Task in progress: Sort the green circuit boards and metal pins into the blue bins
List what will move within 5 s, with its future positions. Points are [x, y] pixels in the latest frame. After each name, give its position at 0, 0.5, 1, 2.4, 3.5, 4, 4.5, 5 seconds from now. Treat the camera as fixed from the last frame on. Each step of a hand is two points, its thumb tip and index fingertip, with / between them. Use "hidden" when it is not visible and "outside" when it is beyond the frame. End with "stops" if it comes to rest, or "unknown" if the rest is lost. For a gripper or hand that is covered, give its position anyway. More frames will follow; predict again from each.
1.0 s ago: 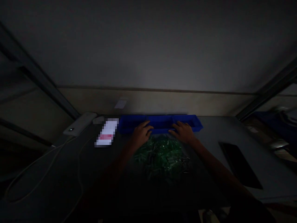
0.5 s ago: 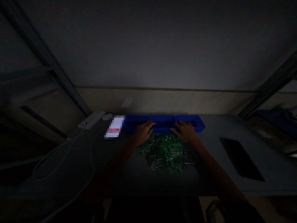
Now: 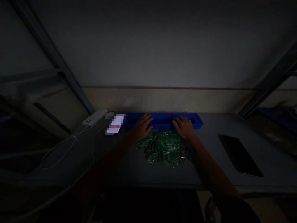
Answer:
small green plastic packet of parts: hidden hidden hidden [154, 129] [163, 135] [162, 133] [160, 136] [133, 121]
left hand: [151, 126]/[153, 119] [143, 138]/[145, 136] [162, 143]/[159, 141] [150, 126]/[154, 131] [153, 130]/[158, 130] [155, 135]/[158, 136] [152, 129]/[154, 130] [150, 128]/[151, 130]
right hand: [173, 122]/[173, 119] [174, 122]/[172, 120] [165, 128]/[163, 127] [161, 134]/[158, 135] [166, 135]/[164, 135] [160, 138]/[157, 132] [166, 138]/[157, 127] [166, 131]/[164, 129]

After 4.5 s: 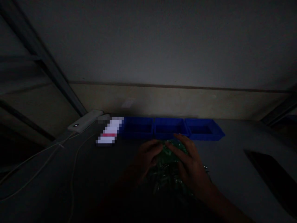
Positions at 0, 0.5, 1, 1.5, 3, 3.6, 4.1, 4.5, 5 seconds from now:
small green plastic packet of parts: [168, 152] [133, 129] stops
left hand: [159, 143]/[161, 144] [156, 141]/[157, 143] [163, 149]/[161, 148] [162, 157]/[167, 159] [168, 154]/[164, 157] [167, 156]/[165, 161] [166, 154]/[162, 159] [166, 151]/[163, 152] [164, 150]/[162, 156]
right hand: [180, 158]/[168, 143] [180, 149]/[177, 146] [182, 140]/[181, 142] [175, 146]/[173, 145] [176, 150]/[182, 157] [177, 150]/[181, 156] [175, 151]/[179, 157] [176, 151]/[180, 157] [176, 151]/[178, 155]

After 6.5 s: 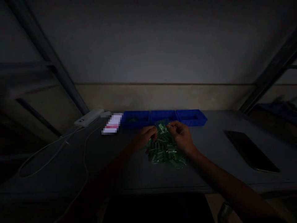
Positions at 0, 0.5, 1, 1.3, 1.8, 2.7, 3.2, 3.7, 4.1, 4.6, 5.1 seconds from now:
small green plastic packet of parts: [162, 128] [158, 130] [146, 119] [141, 119] [133, 120] [133, 120] [133, 120] [133, 120] [133, 120] hidden hidden
small green packet of metal pins: hidden hidden hidden hidden hidden [160, 132] [162, 127] [158, 129] [161, 128] [160, 104] [158, 83]
left hand: [158, 128]/[156, 138] [157, 128]/[157, 131] [145, 121]/[146, 118] [136, 118]/[136, 112] [162, 137]/[161, 132] [158, 129]/[156, 133] [158, 129]/[157, 131] [153, 127]/[153, 130] [154, 130]/[154, 133] [152, 104]/[153, 110] [154, 85]/[153, 84]
right hand: [168, 125]/[168, 128] [168, 133]/[161, 134] [167, 129]/[164, 129] [166, 128]/[165, 129] [166, 130]/[166, 130] [165, 130]/[164, 126] [166, 123]/[169, 127] [164, 124]/[166, 130] [166, 123]/[167, 130] [164, 96]/[165, 102] [163, 82]/[165, 88]

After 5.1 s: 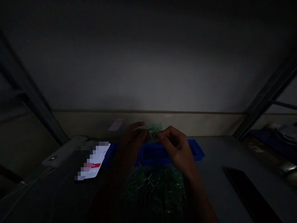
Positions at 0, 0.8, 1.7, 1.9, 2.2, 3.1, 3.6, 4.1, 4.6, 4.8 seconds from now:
small green packet of metal pins: [153, 130] [158, 141] [153, 145] [153, 140] [151, 133] [149, 136] [149, 138] [148, 139] [149, 136] [151, 135]
left hand: [147, 131]/[146, 125] [151, 138]/[147, 143] [145, 146]/[147, 148] [147, 141]/[148, 144] [143, 133]/[145, 143] [143, 137]/[145, 137] [143, 138]/[145, 139] [144, 139]/[143, 145] [145, 137]/[145, 139] [143, 133]/[145, 134]
right hand: [158, 134]/[160, 140] [164, 136]/[161, 139] [155, 137]/[158, 145] [156, 134]/[158, 142] [155, 132]/[156, 140] [153, 133]/[157, 129] [153, 134]/[154, 133] [153, 132]/[155, 141] [155, 128]/[155, 137] [153, 131]/[155, 138]

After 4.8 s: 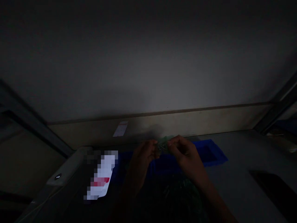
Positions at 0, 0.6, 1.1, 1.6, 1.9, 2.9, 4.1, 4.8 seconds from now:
small green packet of metal pins: [163, 145] [167, 143] [164, 148] [157, 142] [161, 145] [159, 154] [143, 161] [130, 173]
left hand: [154, 142]/[156, 142] [160, 150]/[162, 146] [150, 138]/[158, 145] [149, 144]/[149, 141] [155, 150]/[161, 151] [150, 149]/[159, 147] [139, 145]/[144, 155] [140, 155]/[136, 155]
right hand: [167, 141]/[169, 149] [167, 138]/[165, 150] [166, 151]/[156, 144] [169, 140]/[162, 136] [168, 141]/[168, 133] [164, 143]/[159, 145] [158, 158]/[147, 148] [168, 150]/[162, 141]

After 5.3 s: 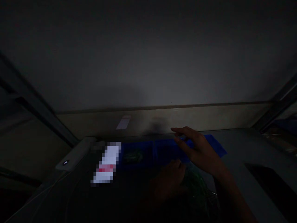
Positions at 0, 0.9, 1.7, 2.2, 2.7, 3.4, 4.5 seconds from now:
small bright green plastic packet: hidden [162, 137] [166, 138] [165, 138] [162, 138] [160, 140] [170, 177]
right hand: [175, 139]/[169, 131] [172, 137]/[169, 133] [172, 138]/[172, 142] [171, 139]/[171, 143] [167, 140]/[169, 144] [165, 143]/[166, 147] [177, 178]/[179, 182]

